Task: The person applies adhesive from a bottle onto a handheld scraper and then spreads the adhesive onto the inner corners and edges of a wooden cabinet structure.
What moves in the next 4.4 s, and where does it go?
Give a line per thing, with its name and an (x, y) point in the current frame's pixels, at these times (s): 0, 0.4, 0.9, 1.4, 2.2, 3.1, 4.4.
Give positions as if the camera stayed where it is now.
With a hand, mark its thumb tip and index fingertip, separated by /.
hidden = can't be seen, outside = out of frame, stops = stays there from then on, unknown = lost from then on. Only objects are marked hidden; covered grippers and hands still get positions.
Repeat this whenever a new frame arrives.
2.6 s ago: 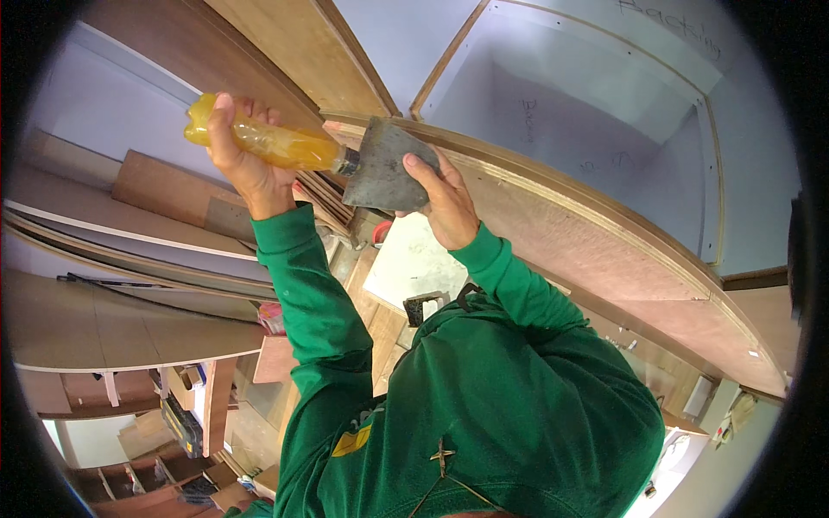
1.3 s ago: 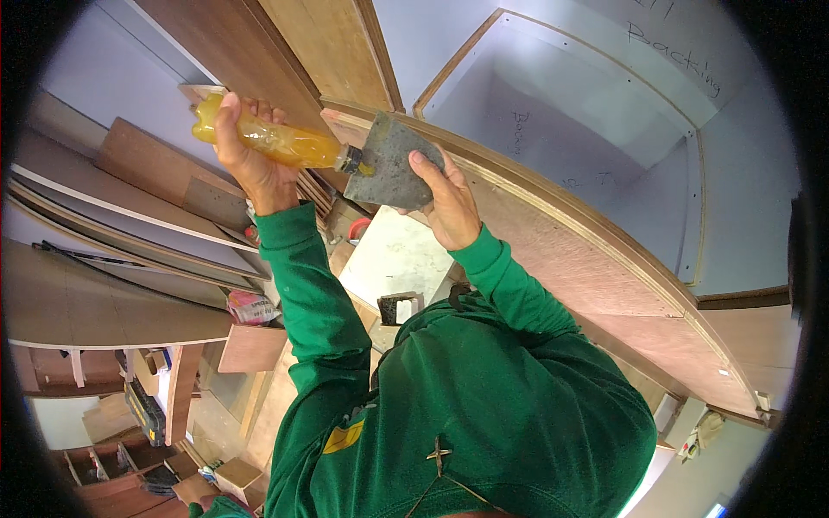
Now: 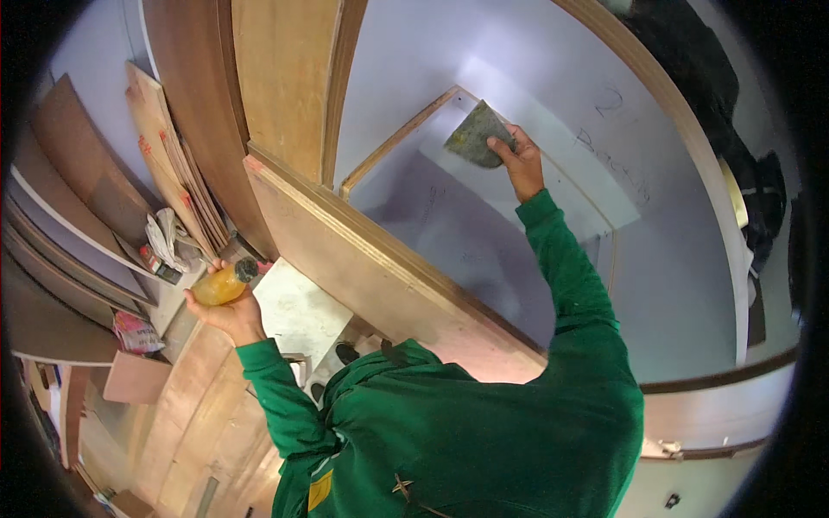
plastic bottle of yellow adhesive: (223, 284) (233, 337) (239, 357) (239, 365) (236, 373) (239, 384) (236, 396)
flat gray scraper: (479, 136) (458, 95) (454, 102) (456, 102) (452, 94) (454, 92) (455, 104)
left hand: (185, 290)/(210, 267) (197, 347)/(214, 325) (206, 368)/(217, 345) (208, 376)/(218, 350) (207, 383)/(218, 362) (211, 394)/(219, 374) (207, 405)/(217, 385)
right hand: (494, 138)/(493, 127) (468, 107)/(461, 96) (466, 115)/(456, 104) (472, 108)/(458, 102) (467, 99)/(455, 93) (467, 95)/(458, 92) (469, 107)/(457, 102)

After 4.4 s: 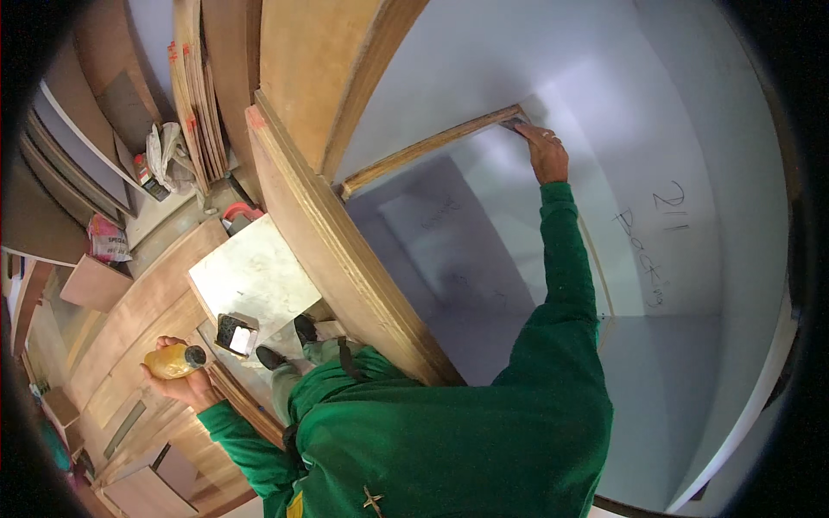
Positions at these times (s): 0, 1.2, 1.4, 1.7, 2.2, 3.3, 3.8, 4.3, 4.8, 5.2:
plastic bottle of yellow adhesive: (174, 361) (175, 360) (176, 360) (175, 359) (177, 361) (174, 363) (171, 352) (145, 309) (110, 300) (92, 363)
flat gray scraper: (516, 126) (505, 117) (504, 132) (487, 129) (492, 122) (482, 138) (479, 133) (529, 184) (308, 352) (257, 354)
left hand: (143, 362)/(158, 343) (144, 362)/(158, 347) (146, 362)/(158, 346) (144, 360)/(158, 344) (146, 362)/(159, 348) (145, 363)/(157, 348) (140, 353)/(154, 337) (108, 305)/(127, 284) (45, 271)/(63, 255) unknown
right hand: (530, 136)/(518, 125) (514, 131)/(505, 120) (520, 139)/(510, 129) (496, 147)/(486, 133) (507, 137)/(493, 128) (497, 149)/(482, 138) (488, 151)/(473, 138) (543, 190)/(538, 176) (333, 366)/(333, 322) (277, 368)/(270, 332)

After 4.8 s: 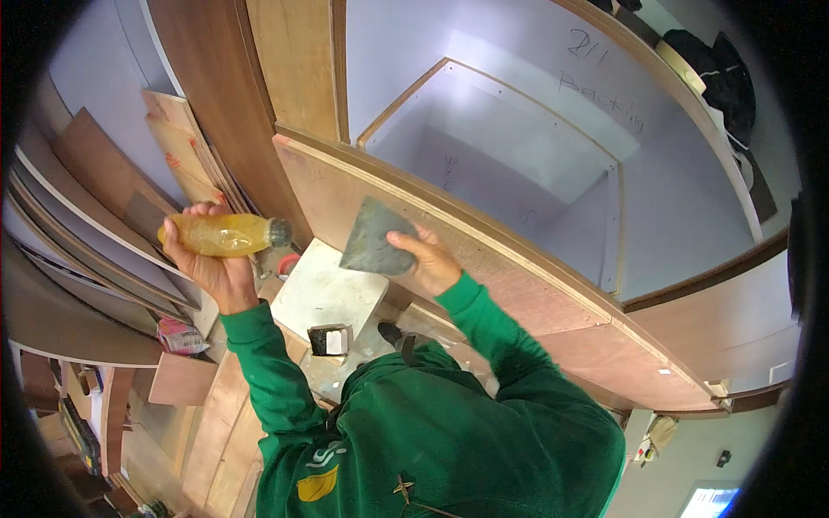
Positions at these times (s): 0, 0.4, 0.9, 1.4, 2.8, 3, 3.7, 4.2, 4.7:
plastic bottle of yellow adhesive: (225, 234) (230, 212) (217, 206) (227, 190) (220, 192) (221, 189) (243, 216) (255, 260) (254, 275)
flat gray scraper: (377, 240) (341, 253) (322, 254) (325, 247) (318, 230) (318, 226) (345, 198) (426, 98) (408, 110)
left hand: (169, 223)/(185, 214) (177, 173)/(190, 157) (172, 147)/(186, 142) (199, 120)/(204, 124) (183, 138)/(192, 141) (184, 143)/(192, 145) (201, 193)/(209, 196) (214, 253)/(229, 250) (213, 270)/(232, 264)
right hand: (395, 233)/(386, 215) (358, 250)/(346, 237) (342, 249)/(329, 228) (348, 242)/(336, 220) (337, 223)/(329, 203) (337, 219)/(328, 199) (362, 184)/(352, 175) (438, 111)/(429, 98) (429, 125)/(408, 117)

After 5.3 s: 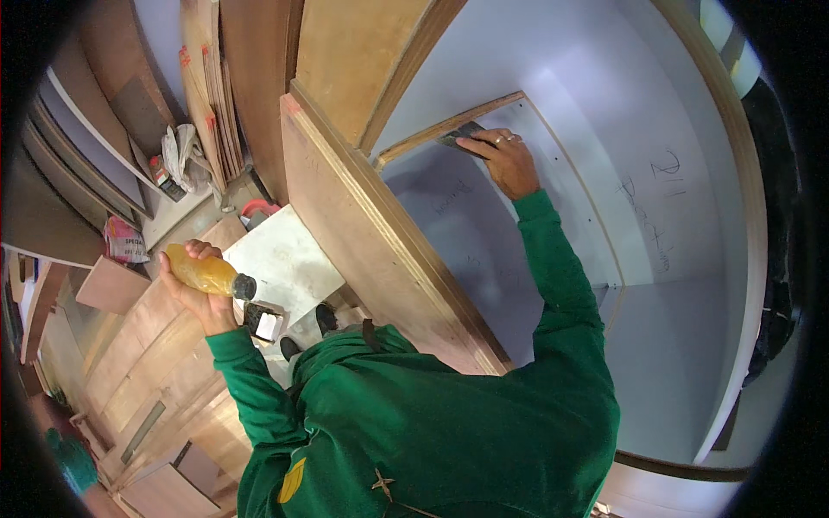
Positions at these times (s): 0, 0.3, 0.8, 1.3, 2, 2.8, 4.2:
plastic bottle of yellow adhesive: (209, 273) (211, 278) (209, 292) (205, 295) (200, 305) (195, 310) (185, 309)
flat gray scraper: (465, 136) (458, 128) (469, 125) (451, 144) (431, 136) (420, 143) (430, 139)
left hand: (160, 256)/(183, 249) (163, 262)/(184, 253) (160, 277)/(182, 266) (156, 280)/(177, 268) (154, 292)/(172, 282) (148, 298)/(166, 287) (141, 294)/(159, 282)
right hand: (486, 152)/(463, 139) (482, 142)/(458, 132) (492, 138)/(471, 129) (473, 160)/(450, 145) (458, 157)/(432, 144) (448, 164)/(421, 151) (458, 158)/(431, 145)

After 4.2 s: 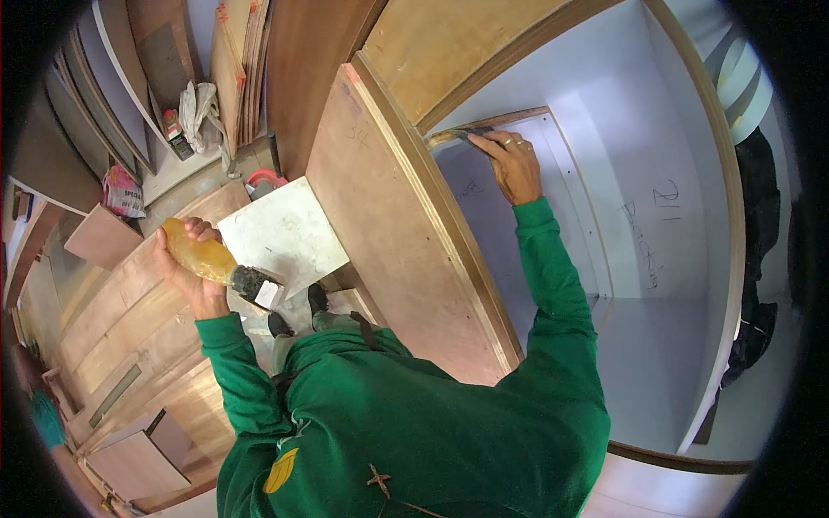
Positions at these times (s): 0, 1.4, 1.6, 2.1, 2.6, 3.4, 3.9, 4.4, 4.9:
plastic bottle of yellow adhesive: (205, 256) (218, 219) (241, 185) (316, 127) (331, 103) (353, 89) (345, 90) (359, 105) (378, 130)
flat gray scraper: (474, 133) (523, 178) (521, 221) (393, 261) (359, 253) (357, 243) (357, 240) (362, 240) (373, 244)
left hand: (158, 233)/(181, 223) (176, 185)/(199, 184) (192, 139)/(219, 142) (297, 13)/(334, 21) outside outside outside outside/(423, 4) (444, 15)/(444, 29)
right hand: (495, 155)/(475, 138) (535, 183)/(532, 168) (538, 223)/(527, 206) (414, 270)/(405, 249) (380, 260)/(370, 238) (379, 254)/(372, 220) (378, 250)/(371, 221) (383, 251)/(376, 223) (395, 255)/(389, 224)

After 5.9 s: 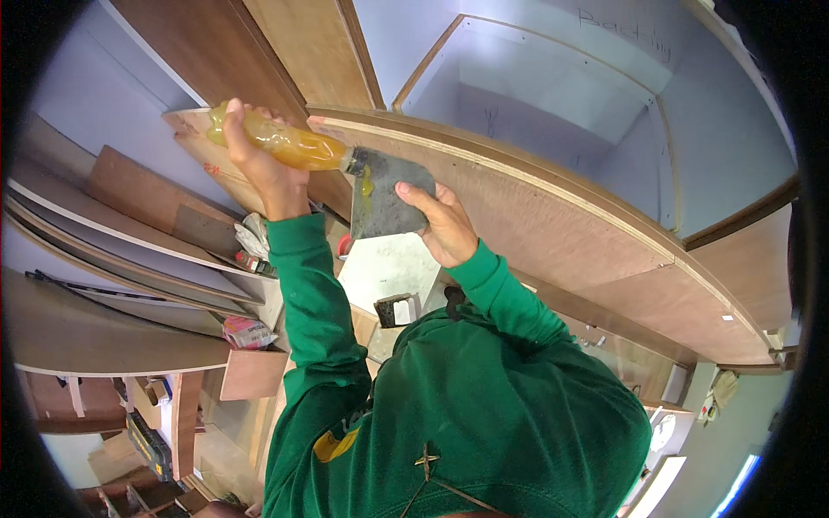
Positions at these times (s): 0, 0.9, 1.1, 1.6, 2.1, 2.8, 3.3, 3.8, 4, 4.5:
plastic bottle of yellow adhesive: (288, 144) (310, 200) (298, 221) (310, 233) (320, 229) (321, 232) (322, 234) (321, 237) (323, 238) (325, 231)
flat gray scraper: (390, 193) (438, 128) (473, 41) (483, 23) (486, 28) (482, 24) (484, 20) (486, 20) (501, 19) (515, 25)
left hand: (232, 104)/(245, 109) (256, 195)/(268, 196) (254, 216)/(267, 216) (271, 231)/(286, 228) (282, 228)/(296, 223) (282, 230)/(295, 222) (283, 233)/(298, 224) (283, 236)/(297, 228) (286, 237)/(300, 230) (287, 228)/(303, 222)
right hand: (403, 187)/(390, 178) (453, 120)/(442, 110) (481, 47)/(477, 36) (495, 35)/(478, 23) (493, 41)/(477, 29) (496, 29)/(485, 23) (493, 21)/(484, 16) (493, 20)/(489, 13) (507, 20)/(501, 14) (523, 30)/(512, 24)

